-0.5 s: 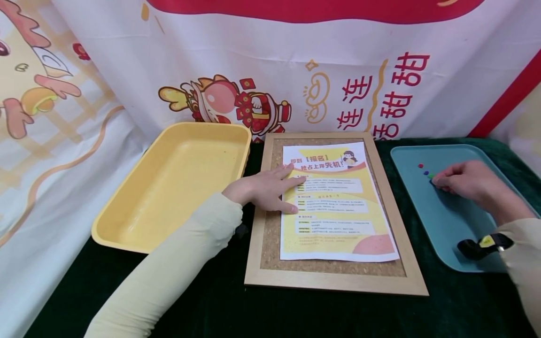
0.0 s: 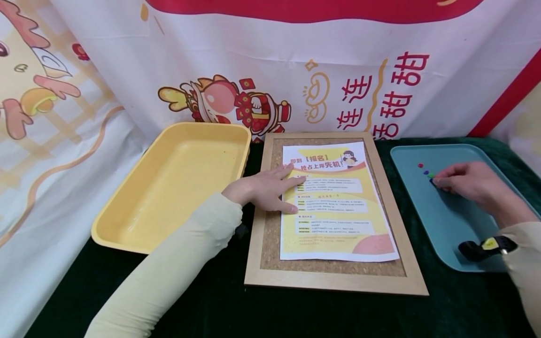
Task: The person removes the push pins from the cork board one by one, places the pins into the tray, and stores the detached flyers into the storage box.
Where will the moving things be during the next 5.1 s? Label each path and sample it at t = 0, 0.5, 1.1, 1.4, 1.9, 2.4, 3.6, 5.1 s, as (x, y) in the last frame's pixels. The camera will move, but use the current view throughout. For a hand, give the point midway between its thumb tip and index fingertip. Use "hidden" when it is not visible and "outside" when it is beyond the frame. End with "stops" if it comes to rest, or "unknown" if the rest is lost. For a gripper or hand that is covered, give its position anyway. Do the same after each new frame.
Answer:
yellow printed flyer: (334, 200) (334, 200) (334, 200) (334, 200) (334, 199) (333, 198) (336, 191) (280, 161)
right hand: (434, 178) (422, 169) (379, 151) (367, 148) (360, 154) (360, 157) (365, 152) (327, 128)

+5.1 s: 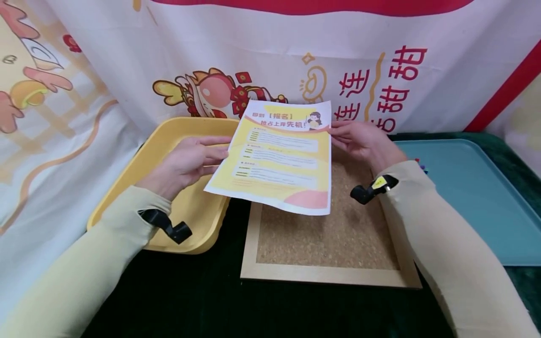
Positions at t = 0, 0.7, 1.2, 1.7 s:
yellow printed flyer: (277, 157) (236, 156) (210, 163) hidden
left hand: (228, 145) (191, 142) (168, 148) unknown
right hand: (324, 124) (289, 126) (268, 130) unknown

